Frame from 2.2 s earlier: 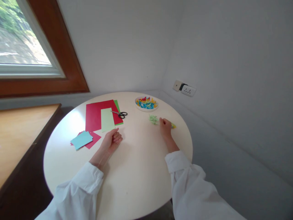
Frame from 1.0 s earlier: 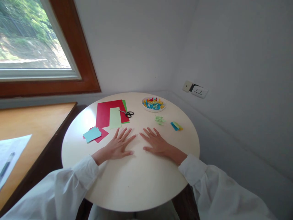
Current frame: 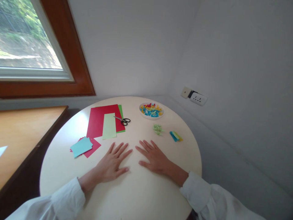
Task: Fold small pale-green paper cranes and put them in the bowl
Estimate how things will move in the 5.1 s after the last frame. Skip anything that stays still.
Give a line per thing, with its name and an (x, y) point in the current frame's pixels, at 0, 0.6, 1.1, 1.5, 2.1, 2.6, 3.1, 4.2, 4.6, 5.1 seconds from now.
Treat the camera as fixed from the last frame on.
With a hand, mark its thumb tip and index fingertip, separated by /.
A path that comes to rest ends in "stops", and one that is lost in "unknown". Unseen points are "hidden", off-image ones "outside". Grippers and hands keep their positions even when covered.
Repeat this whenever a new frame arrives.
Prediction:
white bowl of paper cranes: (152, 111) (152, 111) (152, 111) (152, 111) (152, 110) (149, 114) (146, 121) (145, 124) stops
small pale-green paper crane: hidden hidden hidden hidden hidden hidden (160, 133) (141, 121) hidden hidden
left hand: (128, 169)/(133, 150) (130, 157)/(132, 148) (141, 140)/(141, 129) (147, 124)/(147, 115) (147, 123)/(148, 116) (145, 128)/(147, 121) (145, 139)/(146, 129) (134, 139)/(135, 138) stops

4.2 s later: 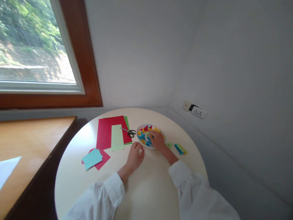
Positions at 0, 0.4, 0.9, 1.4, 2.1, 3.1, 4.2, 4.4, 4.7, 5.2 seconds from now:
small pale-green paper crane: hidden hidden (171, 144) (171, 144) (149, 135) hidden hidden hidden hidden hidden
small pale-green paper crane: hidden hidden hidden hidden hidden hidden (165, 146) (166, 147) (166, 146) (154, 131)
left hand: (141, 151)/(143, 151) (141, 150)/(143, 150) (140, 150)/(143, 149) (140, 150)/(144, 145) stops
right hand: (150, 135)/(146, 132) (169, 132)/(166, 129) (173, 142)/(170, 141) (173, 144)/(171, 144) (151, 135)/(149, 135) (169, 150)/(167, 151) (168, 141)/(167, 141) (166, 148)/(166, 146) (169, 147)/(167, 148) (156, 129)/(154, 130)

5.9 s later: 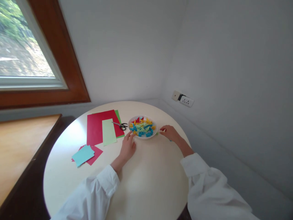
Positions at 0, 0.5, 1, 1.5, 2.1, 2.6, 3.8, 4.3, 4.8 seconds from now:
white bowl of paper cranes: (143, 128) (143, 128) (143, 128) (143, 128) (143, 128) (142, 128) (143, 117) stops
small pale-green paper crane: (160, 132) (160, 131) (151, 117) (140, 118) hidden hidden hidden hidden hidden
left hand: (133, 143)/(136, 134) (133, 143)/(136, 135) (133, 143)/(136, 135) (133, 144)/(137, 135) (133, 144)/(137, 134) (127, 145)/(130, 136) (116, 143)/(113, 136) (116, 143)/(112, 136) (108, 140)/(111, 140)
right hand: (161, 132)/(160, 131) (161, 131)/(159, 131) (154, 117)/(152, 117) (142, 116)/(139, 115) (160, 133)/(156, 131) (150, 140)/(150, 136) (144, 124)/(147, 124) stops

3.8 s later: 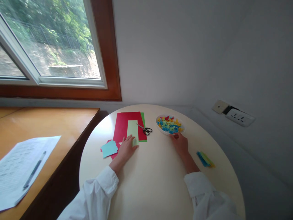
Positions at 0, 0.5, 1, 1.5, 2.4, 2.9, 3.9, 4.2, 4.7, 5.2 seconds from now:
pale-green paper strip: (133, 132) (132, 131) (130, 131) (129, 128) (122, 129) (131, 150) (148, 149) stops
left hand: (137, 145)/(135, 137) (137, 146)/(134, 138) (131, 141)/(133, 142) (121, 134)/(123, 135) (117, 118)/(119, 120) (126, 130)/(122, 132) (132, 144)/(134, 141) (131, 144)/(131, 142) (131, 148)/(131, 143) (130, 147)/(130, 144)
right hand: (170, 134)/(173, 135) (170, 134)/(173, 135) (171, 134)/(173, 134) (171, 135)/(172, 133) (173, 140)/(172, 137) (160, 150)/(154, 146) (162, 154)/(162, 152) (164, 152)/(164, 152) (166, 152)/(166, 151) (167, 152)/(168, 151)

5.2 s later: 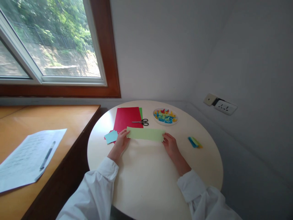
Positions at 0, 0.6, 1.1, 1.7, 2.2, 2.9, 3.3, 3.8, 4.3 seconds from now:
pale-green paper strip: (146, 134) (145, 134) (149, 134) (151, 134) (148, 135) (148, 143) (150, 138) (145, 142) (156, 141)
left hand: (131, 131)/(130, 130) (129, 130)/(129, 129) (133, 134)/(131, 133) (134, 132)/(133, 135) (134, 131)/(134, 128) (142, 138)/(141, 135) (148, 142)/(149, 142) (143, 141)/(141, 140) (141, 145)/(143, 145)
right hand: (161, 135)/(163, 134) (162, 133)/(162, 133) (167, 132)/(167, 132) (168, 131)/(168, 131) (162, 141)/(162, 140) (156, 139)/(156, 141) (154, 141)/(152, 137) (155, 142)/(154, 142) (168, 141)/(163, 140)

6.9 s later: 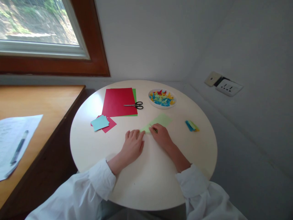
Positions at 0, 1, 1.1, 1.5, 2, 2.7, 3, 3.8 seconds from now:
left hand: (141, 141)/(145, 132) (153, 151)/(154, 137) stops
right hand: (151, 128)/(153, 133) (150, 127)/(150, 129) stops

